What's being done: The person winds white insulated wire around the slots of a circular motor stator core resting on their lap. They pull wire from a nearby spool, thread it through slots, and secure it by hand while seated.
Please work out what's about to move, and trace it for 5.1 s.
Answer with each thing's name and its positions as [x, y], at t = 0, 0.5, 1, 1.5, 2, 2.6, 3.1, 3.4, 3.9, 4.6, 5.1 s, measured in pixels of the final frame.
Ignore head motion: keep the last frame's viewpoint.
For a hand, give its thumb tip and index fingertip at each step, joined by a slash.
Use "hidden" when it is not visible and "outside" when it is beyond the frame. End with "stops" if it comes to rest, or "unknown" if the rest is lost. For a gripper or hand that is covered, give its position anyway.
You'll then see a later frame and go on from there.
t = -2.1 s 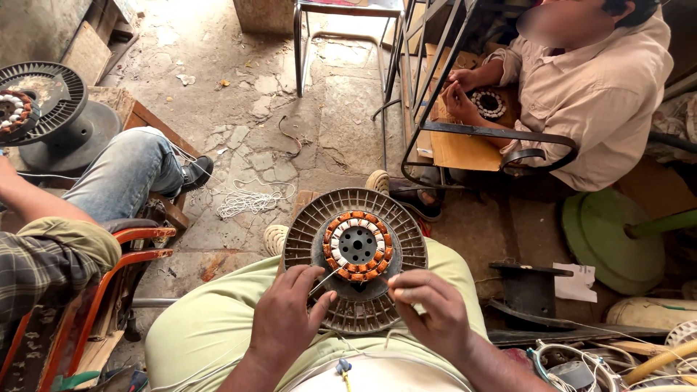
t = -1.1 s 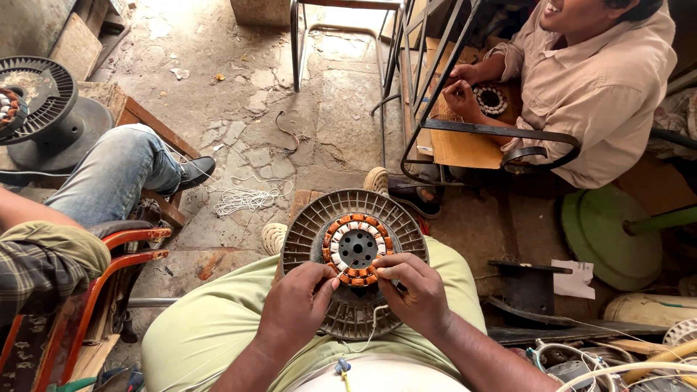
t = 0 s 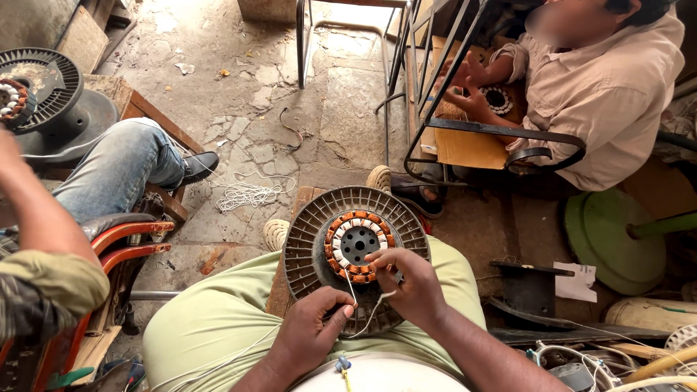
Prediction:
right hand: [377, 268]/[379, 263] [375, 267]/[382, 262] [375, 271]/[382, 265] [373, 268]/[380, 264] [367, 269]/[372, 260] [366, 274]/[371, 267] [364, 271]/[368, 263] [365, 265]/[371, 258] [362, 264]/[368, 257] [366, 271]/[373, 266] [362, 271]/[370, 265]

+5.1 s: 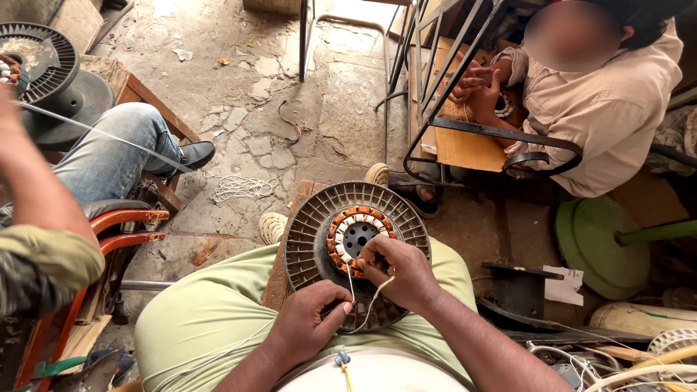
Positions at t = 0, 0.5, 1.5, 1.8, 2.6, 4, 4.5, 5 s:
left hand: [347, 306]/[347, 302] [347, 308]/[346, 302] [339, 308]/[330, 308] [344, 312]/[340, 322] [326, 321]/[317, 335] [325, 304]/[311, 310] stops
right hand: [361, 265]/[370, 259] [367, 261]/[375, 256] [351, 312]/[355, 302] [352, 312]/[355, 306] [358, 309]/[362, 307] [362, 265]/[366, 258] stops

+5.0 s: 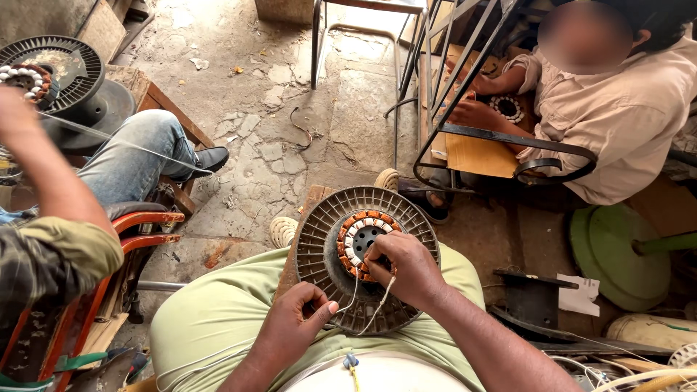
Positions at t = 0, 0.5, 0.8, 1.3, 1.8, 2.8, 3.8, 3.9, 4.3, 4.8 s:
left hand: [337, 306]/[322, 312] [337, 306]/[322, 314] [338, 306]/[323, 314] [338, 308]/[324, 308] [348, 275]/[355, 262] [350, 287]/[356, 279] [265, 322]/[258, 308] [303, 307]/[293, 289] [336, 282]/[329, 283] [318, 285]/[308, 288]
right hand: [372, 268]/[376, 260] [373, 265]/[376, 259] [372, 264]/[377, 260] [368, 263]/[374, 260] [364, 263]/[370, 256] [368, 264]/[377, 260] [379, 301]/[382, 293] [376, 300]/[379, 291] [370, 301]/[374, 293] [381, 295]/[397, 290]

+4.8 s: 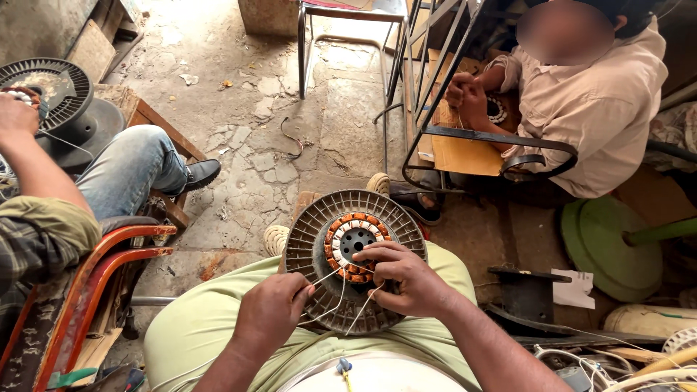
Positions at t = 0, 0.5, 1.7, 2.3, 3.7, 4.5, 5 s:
white insulated wire: [338, 303] [332, 300] [345, 272] [342, 268] [347, 284] [355, 286] [359, 259]
left hand: [312, 289]/[303, 292] [185, 352]/[179, 352] [230, 342]/[221, 322] [324, 303]/[312, 284] [339, 314]/[338, 288] [345, 289]/[341, 252] [345, 284]/[341, 252]
right hand: [374, 295]/[389, 290] [387, 290]/[405, 286] [378, 290]/[390, 280] [393, 275]/[405, 262] [379, 313]/[382, 305] [379, 316]/[376, 306] [379, 258]/[373, 260]

